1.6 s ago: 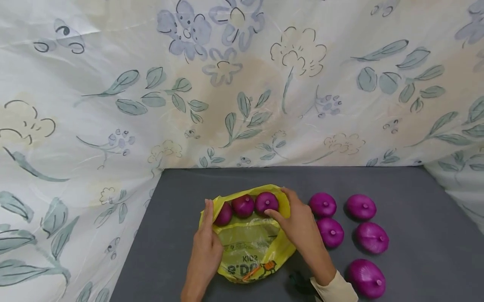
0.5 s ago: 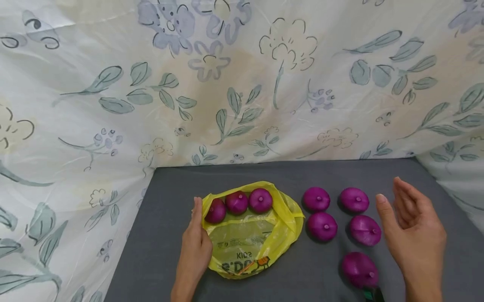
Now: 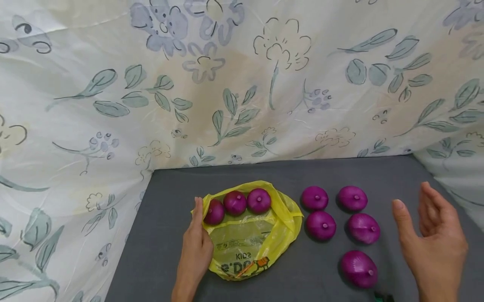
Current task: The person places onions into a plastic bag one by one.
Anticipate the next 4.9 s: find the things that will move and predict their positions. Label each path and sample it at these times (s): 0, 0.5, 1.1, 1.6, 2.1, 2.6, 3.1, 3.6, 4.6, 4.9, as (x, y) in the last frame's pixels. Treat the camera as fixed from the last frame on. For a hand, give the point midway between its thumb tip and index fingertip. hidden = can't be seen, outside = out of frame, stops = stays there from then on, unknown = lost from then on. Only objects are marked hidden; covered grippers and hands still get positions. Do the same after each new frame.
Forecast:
purple onion: (364, 228) (364, 228) (364, 228) (364, 228) (364, 227) (363, 226) (370, 224) (369, 219) (344, 206) (330, 203)
right hand: (416, 195) (419, 208) (389, 217) (375, 221) (371, 221) (369, 220) (378, 218) (376, 211) (350, 199) (334, 195)

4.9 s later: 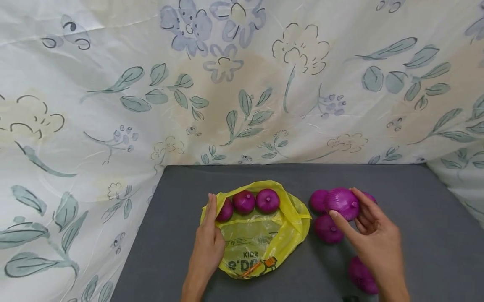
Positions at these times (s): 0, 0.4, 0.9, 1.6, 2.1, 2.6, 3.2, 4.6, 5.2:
purple onion: (342, 205) (324, 202) (301, 203) (285, 203) (270, 204) (256, 211) (240, 219) (226, 229) (227, 231)
right hand: (345, 198) (326, 198) (303, 200) (286, 201) (271, 204) (256, 209) (238, 217) (225, 228) (228, 229)

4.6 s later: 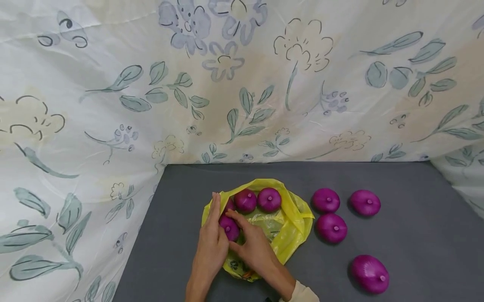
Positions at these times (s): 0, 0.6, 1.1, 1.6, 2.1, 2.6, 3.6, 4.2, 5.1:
purple onion: (371, 273) (371, 273) (371, 273) (371, 273) (371, 273) (371, 273) (366, 280) (367, 274) (336, 229)
right hand: (227, 227) (230, 229) (237, 227) (286, 210) (369, 216) (449, 260) (376, 273) (371, 264) (339, 223)

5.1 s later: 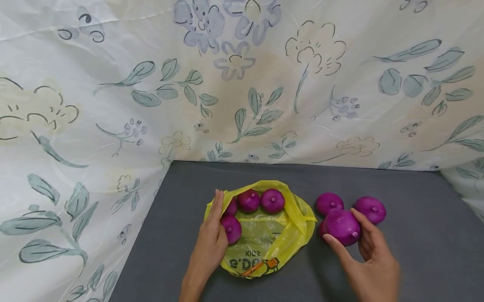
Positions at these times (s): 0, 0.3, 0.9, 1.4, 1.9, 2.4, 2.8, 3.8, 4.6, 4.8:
purple onion: (342, 227) (329, 220) (297, 213) (277, 215) (265, 214) (260, 214) (259, 216) (254, 223) (259, 222) (259, 222)
right hand: (343, 223) (330, 217) (296, 209) (277, 212) (263, 211) (258, 212) (256, 215) (252, 221) (285, 202) (315, 195)

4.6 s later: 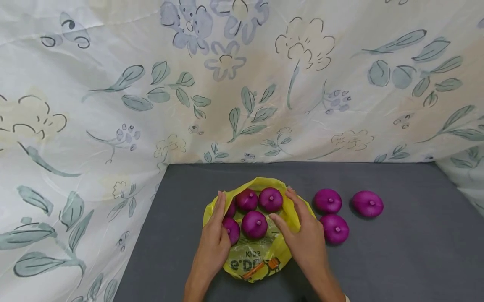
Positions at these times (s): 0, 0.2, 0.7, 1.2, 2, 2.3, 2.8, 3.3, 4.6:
purple onion: (368, 204) (368, 204) (368, 204) (368, 204) (368, 204) (368, 204) (364, 201) (363, 200) (359, 192)
right hand: (280, 204) (310, 196) (388, 197) (423, 214) (382, 203) (374, 199) (369, 196) (366, 195) (359, 185)

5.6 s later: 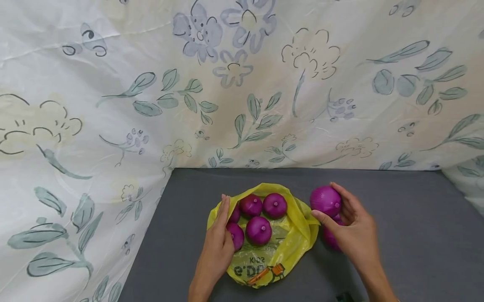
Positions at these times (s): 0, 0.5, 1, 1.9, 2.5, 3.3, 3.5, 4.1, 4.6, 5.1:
purple onion: (326, 201) (310, 205) (297, 209) (287, 221) (284, 225) stops
right hand: (325, 198) (308, 202) (296, 205) (285, 218) (283, 223) (281, 225) (280, 225) (281, 224) (305, 207) (352, 199)

